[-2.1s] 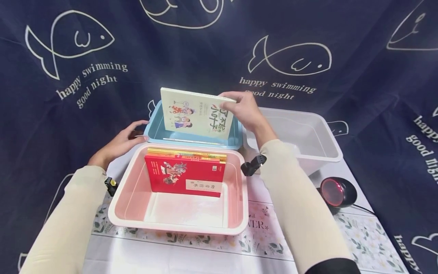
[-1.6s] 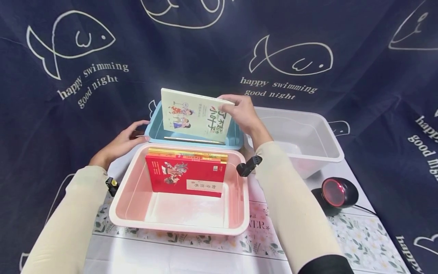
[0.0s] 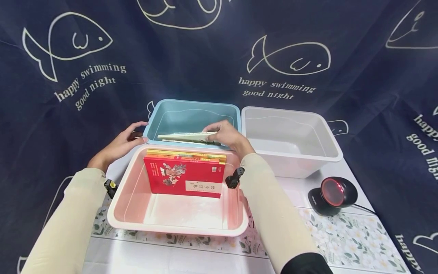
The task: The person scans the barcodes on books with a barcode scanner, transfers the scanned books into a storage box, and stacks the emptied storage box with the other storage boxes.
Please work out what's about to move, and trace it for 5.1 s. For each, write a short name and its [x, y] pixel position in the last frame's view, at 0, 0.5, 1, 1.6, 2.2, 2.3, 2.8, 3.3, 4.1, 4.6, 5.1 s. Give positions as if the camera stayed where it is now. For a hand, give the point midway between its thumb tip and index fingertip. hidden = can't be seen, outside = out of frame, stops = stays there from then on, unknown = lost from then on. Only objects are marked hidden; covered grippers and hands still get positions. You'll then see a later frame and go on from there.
red book: [185, 177] [185, 177] [185, 177] [185, 177] [185, 177] [185, 177] [184, 178] [184, 179] [185, 175] [200, 142] [252, 136]
right hand: [207, 137] [206, 142] [209, 136] [215, 135] [220, 161] [219, 162] [210, 166] [202, 170] [204, 162] [229, 134] [289, 129]

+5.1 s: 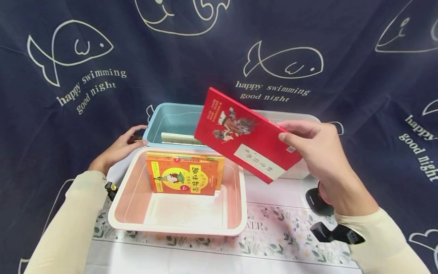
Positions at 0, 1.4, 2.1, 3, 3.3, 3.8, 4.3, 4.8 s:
red book: [248, 137] [295, 222] [298, 204] [278, 132] [257, 119] [220, 104] [203, 106] [194, 124]
right hand: [284, 129] [326, 223] [332, 205] [318, 124] [290, 109] [247, 90] [225, 94] [213, 114]

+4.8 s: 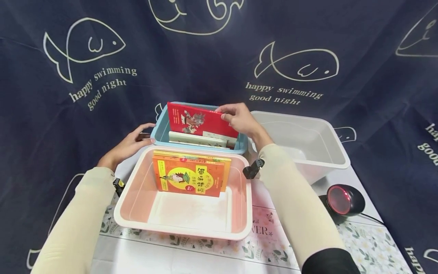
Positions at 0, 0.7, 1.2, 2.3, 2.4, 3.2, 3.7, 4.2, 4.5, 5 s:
red book: [203, 124] [192, 139] [188, 140] [195, 141] stops
right hand: [222, 114] [214, 139] [210, 140] [224, 164] [223, 164] [220, 166] [219, 166] [213, 170] stops

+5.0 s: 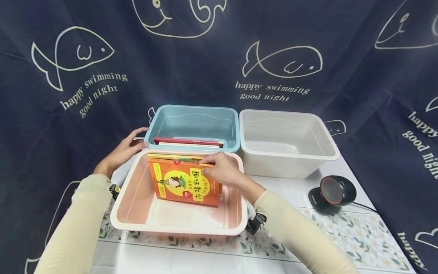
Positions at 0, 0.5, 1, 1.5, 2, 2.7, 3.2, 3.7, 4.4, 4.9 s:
orange book: [185, 182] [195, 162] [226, 138] [266, 151] [303, 184] [310, 223] [310, 218] [309, 165] [254, 117] [222, 107]
right hand: [203, 169] [218, 152] [256, 131] [302, 149] [342, 189] [345, 228] [347, 222] [353, 167] [287, 108] [250, 94]

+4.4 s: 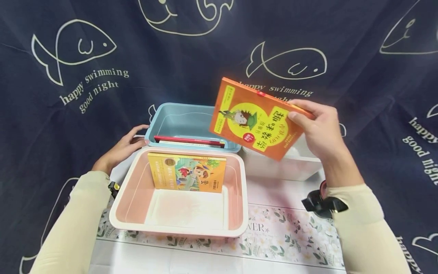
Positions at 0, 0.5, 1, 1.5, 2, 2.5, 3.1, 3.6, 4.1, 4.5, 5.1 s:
orange book: [259, 119] [226, 107] [209, 108] [194, 127] [184, 133] [184, 137] hidden hidden hidden hidden hidden
right hand: [292, 110] [254, 95] [232, 97] [214, 116] [201, 132] [201, 139] [204, 133] [228, 153] [223, 160] [215, 161] [205, 165]

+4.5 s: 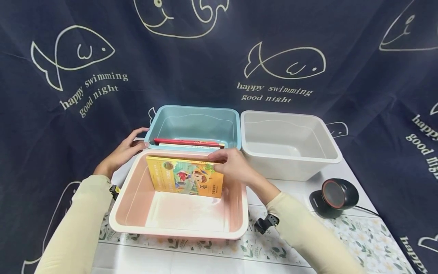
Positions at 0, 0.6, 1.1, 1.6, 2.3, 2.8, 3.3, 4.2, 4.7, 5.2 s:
yellow picture book: [186, 177] [185, 178] [187, 180] [194, 157] [240, 138] [285, 160] [306, 193] [310, 235] [307, 197] [301, 151]
right hand: [214, 163] [204, 167] [204, 164] [219, 146] [279, 133] [325, 163] [345, 197] [350, 240] [349, 200] [342, 147]

